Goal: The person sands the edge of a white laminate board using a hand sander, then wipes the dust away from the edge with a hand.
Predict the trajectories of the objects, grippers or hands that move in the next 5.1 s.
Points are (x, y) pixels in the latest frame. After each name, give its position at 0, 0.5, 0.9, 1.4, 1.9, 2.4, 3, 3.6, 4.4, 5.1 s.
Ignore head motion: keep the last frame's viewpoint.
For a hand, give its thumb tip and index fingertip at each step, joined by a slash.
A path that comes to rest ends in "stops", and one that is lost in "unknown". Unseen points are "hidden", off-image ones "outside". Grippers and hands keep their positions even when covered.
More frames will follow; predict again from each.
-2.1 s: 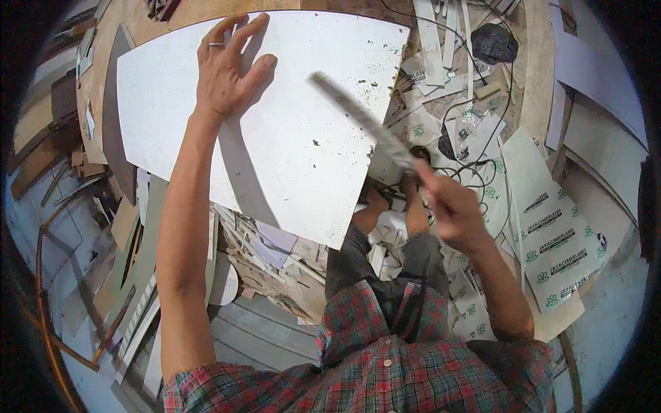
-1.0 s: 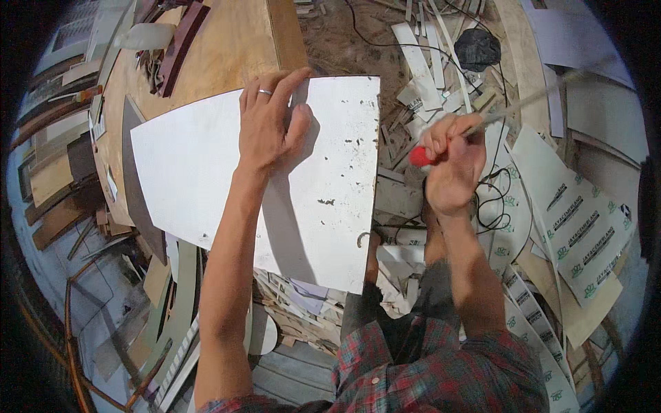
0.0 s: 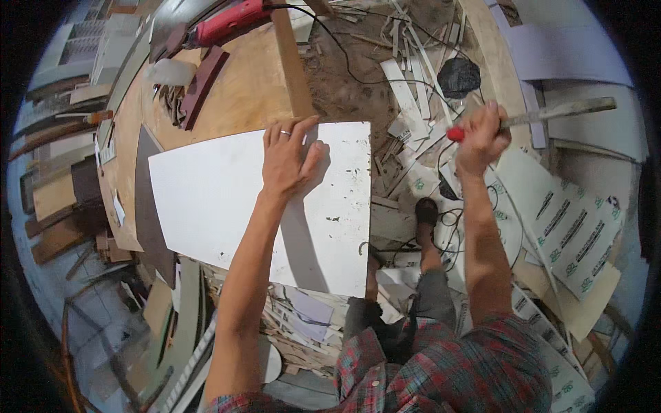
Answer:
metal file with red handle: (532, 117) (454, 210) (448, 252) (403, 220) (389, 228) (377, 239) (368, 246) (359, 237) (355, 232) (368, 244)
left hand: (321, 145)/(316, 119) (370, 127)/(358, 115) (301, 206)/(289, 169) (306, 201)/(294, 165) (328, 201)/(297, 159) (345, 200)/(300, 154) (331, 196)/(287, 151) (319, 193)/(282, 153) (280, 189)/(272, 156) (275, 199)/(264, 165)
right hand: (484, 105)/(477, 126) (447, 228)/(442, 225) (447, 279)/(451, 260) (430, 269)/(428, 247) (429, 279)/(418, 257) (403, 290)/(400, 267) (395, 279)/(388, 254) (400, 266)/(386, 245) (398, 271)/(390, 250) (391, 282)/(384, 264)

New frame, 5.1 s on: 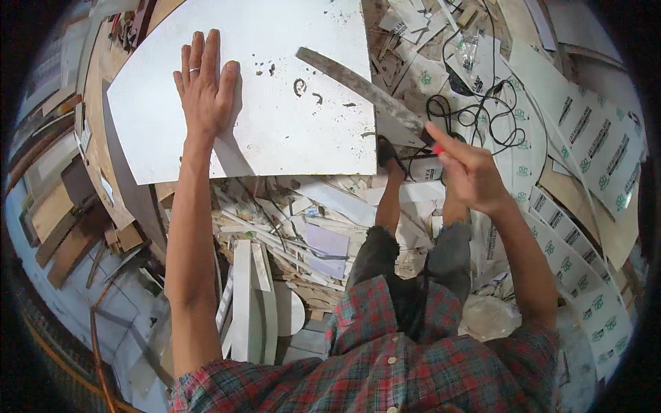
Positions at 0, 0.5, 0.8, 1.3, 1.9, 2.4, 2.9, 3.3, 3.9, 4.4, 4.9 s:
metal file with red handle: (377, 98) (355, 119) (362, 127) (337, 129) (341, 129) (333, 134) (347, 138) (321, 161) (401, 38) (357, 163) (373, 215)
right hand: (422, 156)/(406, 123) (417, 177)/(400, 146) (409, 186)/(396, 154) (410, 191)/(396, 161) (410, 186)/(393, 154) (414, 190)/(397, 160) (410, 193)/(396, 162) (406, 211)/(393, 182) (460, 99)/(448, 57) (427, 185)/(408, 162) (429, 254)/(419, 236)

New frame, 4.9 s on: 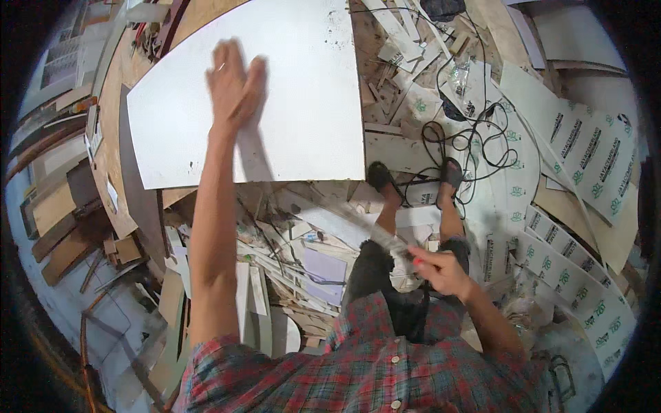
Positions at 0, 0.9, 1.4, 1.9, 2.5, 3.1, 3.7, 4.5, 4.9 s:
white laminate board: (256, 98) (256, 98) (256, 98) (256, 98) (239, 89) (245, 87) (136, 49) (322, 89) (291, 77)
metal file with red handle: (367, 227) (478, 202) (506, 192) (526, 180) (485, 15) outside outside (438, 117) (404, 120)
left hand: (261, 61)/(232, 42) (341, 1)/outside (339, 72)/(324, 76) (337, 74)/(329, 79) (289, 145)/(302, 142) (247, 165)/(272, 153) (147, 202)/(178, 190) (221, 100)/(231, 109) (207, 94)/(213, 104)
right hand: (420, 264)/(410, 246) (483, 251)/(487, 227) (512, 236)/(515, 215) (530, 228)/(533, 207) (479, 21)/(467, 15) outside outside (434, 96)/(422, 96) (389, 112)/(390, 118)

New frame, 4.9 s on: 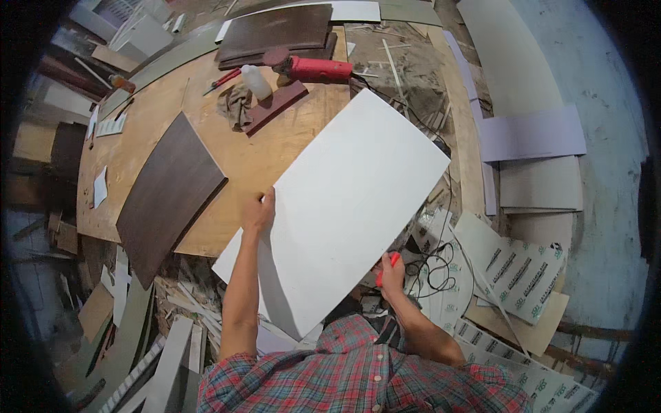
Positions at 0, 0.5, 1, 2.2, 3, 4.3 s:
white laminate board: (336, 212) (333, 201) (337, 197) (316, 208) stops
metal file with red handle: (393, 260) (382, 254) (436, 235) (376, 243) (371, 231) (370, 225)
left hand: (270, 190)/(265, 196) (261, 192)/(253, 188) (365, 247)/(365, 223) (302, 175)/(286, 157) (299, 175)/(287, 158) (293, 173)/(287, 157)
right hand: (385, 254)/(385, 257) (371, 247)/(372, 250) (434, 261)/(437, 246) (415, 255)/(392, 247) (410, 252)/(386, 239) (390, 256)/(379, 240)

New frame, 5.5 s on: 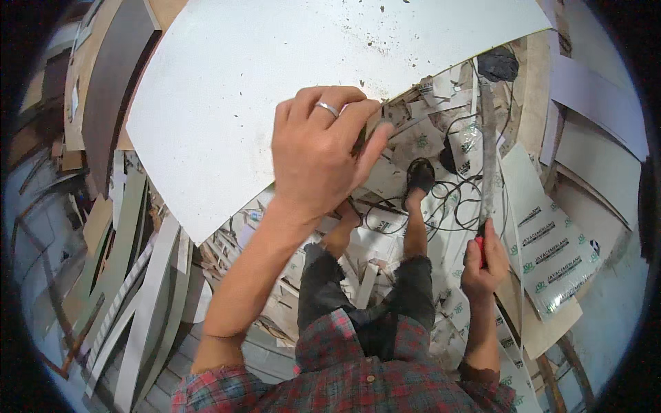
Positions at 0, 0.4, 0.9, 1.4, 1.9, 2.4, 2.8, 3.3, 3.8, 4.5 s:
metal file with red handle: (487, 170) (436, 158) (373, 73) (405, 69) (409, 62) (431, 121) (442, 128) (456, 115) (461, 71) (472, 79)
left hand: (371, 118)/(367, 98) (289, 86)/(282, 84) (249, 69)/(242, 37) (251, 61)/(243, 35) (300, 3)/outside (297, 4)/outside outside outside outside outside
right hand: (474, 243)/(486, 218) (457, 232)/(462, 205) (430, 160)/(415, 121) (453, 161)/(437, 123) (465, 150)/(444, 108) (480, 177)/(462, 137) (488, 188)/(475, 148) (502, 162)/(486, 120) (508, 137)/(491, 98) (522, 144)/(503, 102)

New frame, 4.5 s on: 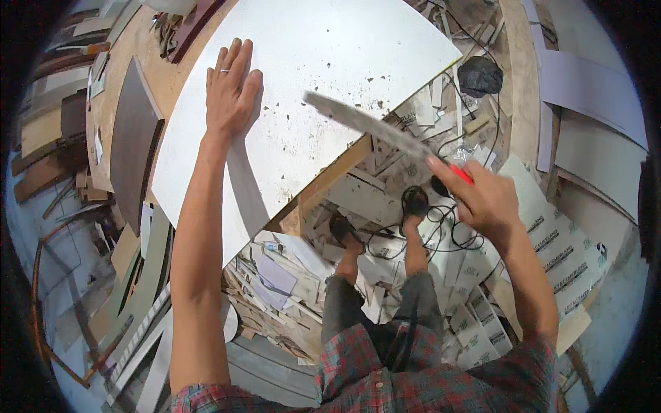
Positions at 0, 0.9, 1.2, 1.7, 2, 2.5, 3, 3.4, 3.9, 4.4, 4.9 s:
metal file with red handle: (395, 136) (401, 99) (420, 162) (427, 132) (422, 85) (442, 94) (442, 67) (524, 115) (481, 158) (491, 192) (408, 214)
left hand: (259, 73)/(250, 42) (255, 77)/(247, 47) outside outside outside outside outside (408, 69)/(402, 11) (354, 119)/(341, 76) (418, 88)/(402, 84) (244, 143)/(240, 109)
right hand: (457, 184)/(422, 153) (464, 158)/(438, 124) (477, 211)/(456, 187) (482, 166)/(462, 136) (485, 144)/(459, 112) (493, 134)/(466, 99) (490, 117)/(465, 79) (530, 177)/(535, 157) (496, 213)/(503, 188) (481, 229)/(488, 210) (376, 264)/(400, 245)

